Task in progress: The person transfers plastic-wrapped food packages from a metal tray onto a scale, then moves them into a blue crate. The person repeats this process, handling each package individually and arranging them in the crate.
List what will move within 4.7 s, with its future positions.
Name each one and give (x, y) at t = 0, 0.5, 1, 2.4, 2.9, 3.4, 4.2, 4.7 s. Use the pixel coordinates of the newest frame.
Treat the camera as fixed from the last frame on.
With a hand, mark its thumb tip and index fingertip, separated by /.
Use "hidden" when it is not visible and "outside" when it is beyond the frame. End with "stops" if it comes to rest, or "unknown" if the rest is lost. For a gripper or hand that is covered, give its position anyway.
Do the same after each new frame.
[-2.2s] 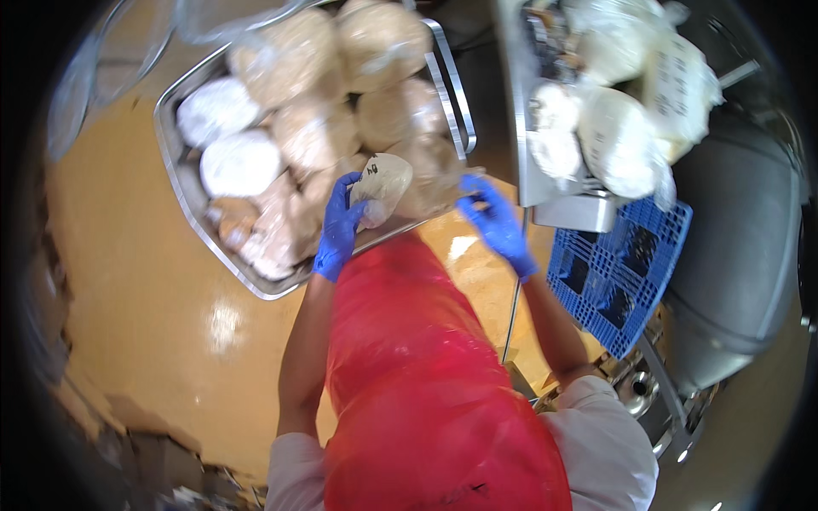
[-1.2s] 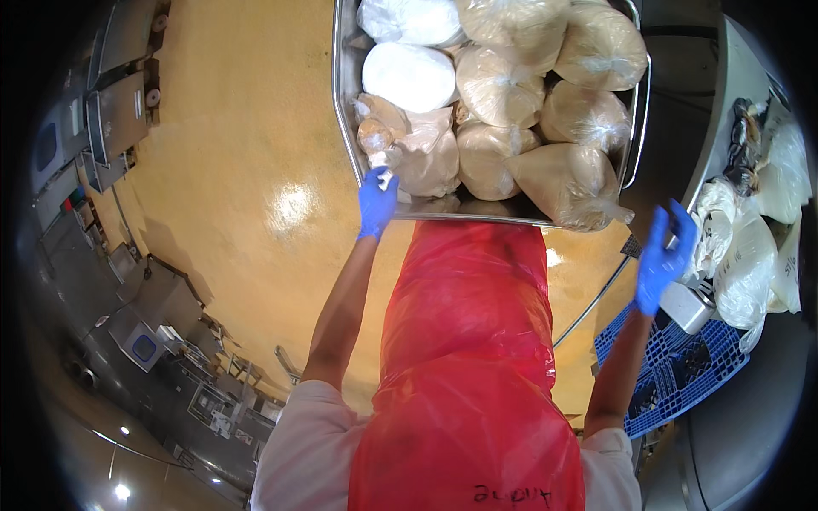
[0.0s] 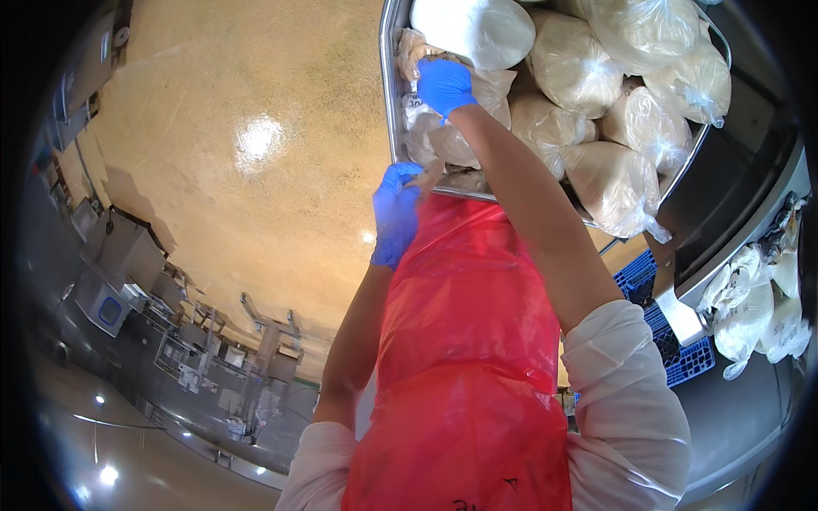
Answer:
small orange spice bag: (413, 55) (605, 188) (712, 274) hidden hidden hidden hidden hidden
small orange spice bag: hidden (405, 48) (591, 120) hidden hidden hidden hidden hidden
left hand: (409, 182)/(415, 171) (423, 59)/(404, 66) (564, 133)/(556, 125) unknown
right hand: (418, 79)/(427, 69) (611, 200)/(614, 204) (723, 311)/(721, 311) unknown

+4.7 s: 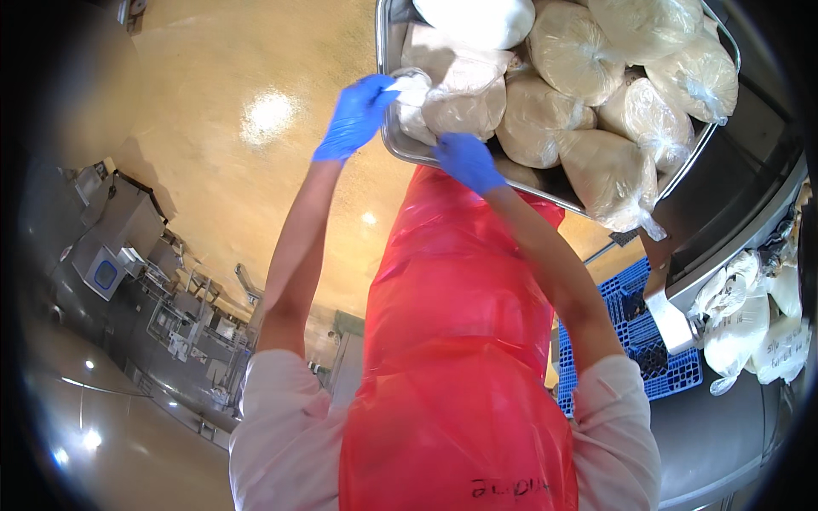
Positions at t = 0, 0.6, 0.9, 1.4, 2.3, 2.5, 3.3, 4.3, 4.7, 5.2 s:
small white bag with black writing: (410, 87) (316, 147) (371, 134) (577, 176) (625, 142) (693, 215) (763, 260) stops
small white knotted bag: (415, 124) (417, 138) (597, 180) (717, 387) (755, 363) (748, 389) (755, 332) (743, 309) (737, 300) (737, 300)
clear bag of dark ingredient: (788, 251) (788, 251) (788, 251) (788, 251) (788, 251) (788, 251) (788, 251) (797, 241) (795, 290) (802, 285)
left hand: (396, 96)/(394, 87) (289, 142)/(297, 131) (354, 125)/(375, 121) (650, 235)/(658, 236) (717, 230)/(725, 238) (743, 320)/(747, 306) (772, 325)/(786, 311) (656, 267)/(660, 241) (437, 110)/(436, 105) unknown
right hand: (439, 150)/(447, 149) (438, 156)/(445, 154) (588, 204)/(586, 199) (676, 377)/(679, 366) (745, 345)/(754, 355) (735, 383)/(747, 363) (744, 348)/(756, 353) (798, 274)/(805, 283) (796, 335)/(803, 323) unknown

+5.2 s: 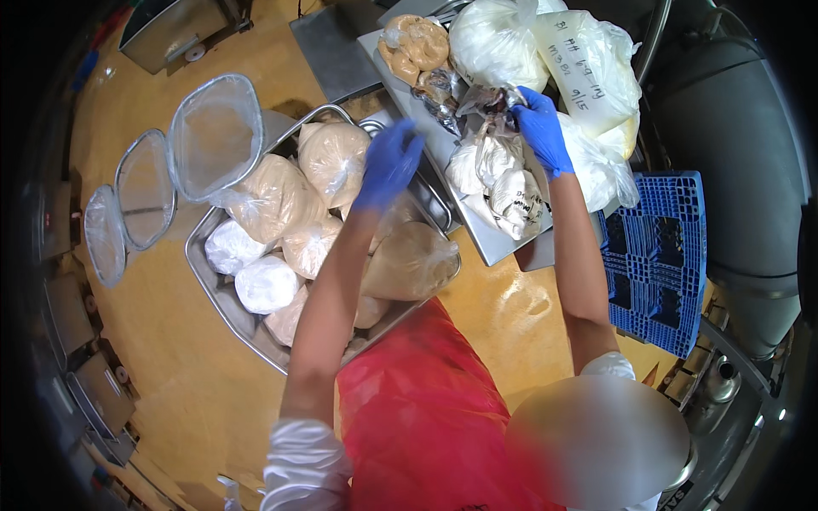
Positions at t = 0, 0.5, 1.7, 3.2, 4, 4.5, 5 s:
large tan powder bag: (412, 261) (412, 261) (412, 261) (412, 261) (412, 261) (412, 261) (408, 277)
clear bag of dark ingredient: (492, 102) (542, 120) (452, 147) stops
small clear bag of dark ingredient: (441, 97) (447, 116) (431, 115) stops
left hand: (418, 142)/(410, 127) (447, 104)/(447, 97) (371, 332)/(368, 321) (322, 445)/(324, 441) (321, 433)/(324, 431) (355, 432)/(361, 431) (334, 431)/(341, 431)
right hand: (514, 110)/(502, 99) (565, 98)/(552, 89) (355, 220)/(351, 198) (299, 318)/(300, 320) (411, 88)/(401, 75) (350, 240)/(348, 227) (420, 299)/(416, 278)

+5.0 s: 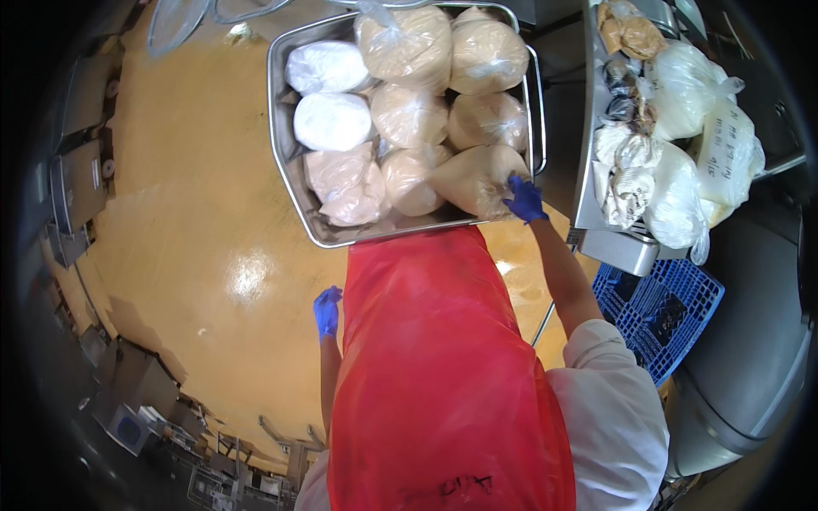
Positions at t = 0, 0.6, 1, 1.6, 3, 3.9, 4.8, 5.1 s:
large tan powder bag: (482, 181) (476, 187) (468, 191) (426, 214) (413, 206) (410, 181) (490, 172) (483, 165)
left hand: (334, 289)/(341, 293) (331, 261)/(334, 261) (329, 249)/(331, 249) (387, 187)/(402, 186) (335, 258)/(350, 241) (398, 221)/(406, 200) (346, 200)/(329, 190) (336, 171)/(329, 159)
right hand: (503, 203)/(510, 183) (496, 211)/(503, 202) (477, 220)/(485, 214) (380, 303)/(398, 289) (322, 361)/(349, 323) (405, 290)/(434, 274) (490, 215)/(502, 214) (465, 215)/(476, 205)

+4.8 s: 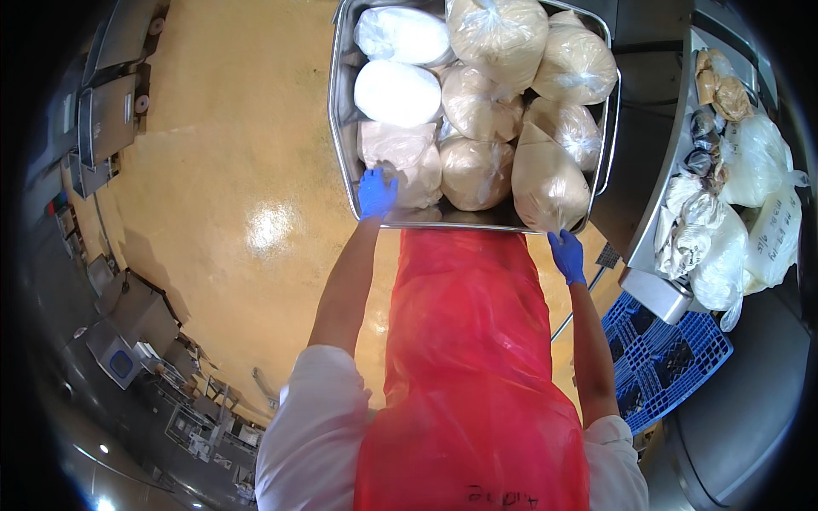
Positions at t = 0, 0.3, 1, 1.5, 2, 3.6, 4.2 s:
flat pinkish powder bag: (399, 151) (384, 140) (383, 61) (428, 6) (416, 19) stops
left hand: (401, 181)/(384, 166) (395, 147)/(389, 132) (376, 53)/(373, 49) (427, 26)/(425, 18) (370, 135)/(352, 112) (359, 152)/(351, 156) (355, 151)/(350, 154)
right hand: (551, 231)/(561, 231) (526, 225)/(538, 217) (497, 235)/(505, 230) (596, 241)/(616, 237) (706, 362)/(727, 388) (655, 289)/(695, 297) (604, 293)/(641, 282)

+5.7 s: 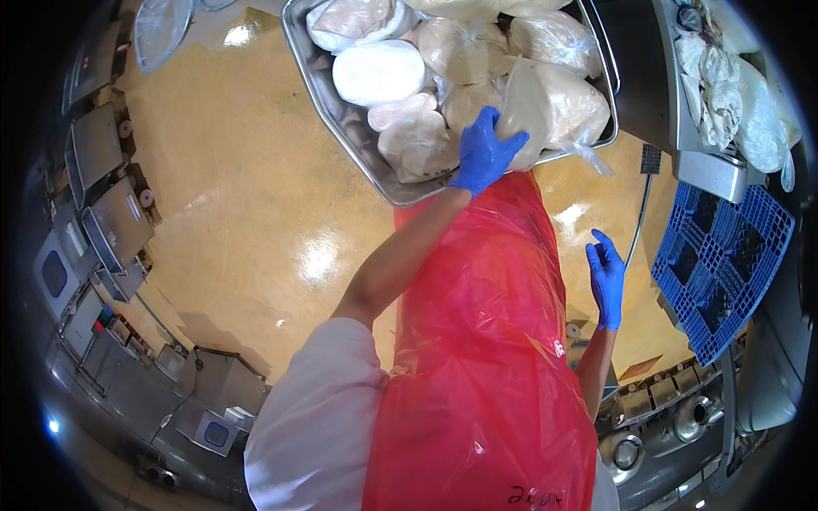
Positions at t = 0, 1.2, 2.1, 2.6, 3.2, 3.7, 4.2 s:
tan powder bag: (521, 109) (524, 63) stops
small pale pink powder bag: (399, 111) (399, 111) (399, 111) (399, 111) (419, 97) (408, 111) (436, 118)
left hand: (523, 139)/(496, 118) (460, 105)/(437, 86) (416, 135)/(412, 130) (508, 56)/(493, 51) (414, 111)/(404, 106) (414, 112)/(404, 112) (441, 117)/(417, 112)
right hand: (590, 247)/(593, 234) (603, 247)/(606, 235) (581, 250)/(584, 240) (576, 248)/(579, 236) (553, 236)/(555, 227) (491, 175)/(493, 163) (437, 156)/(441, 148)

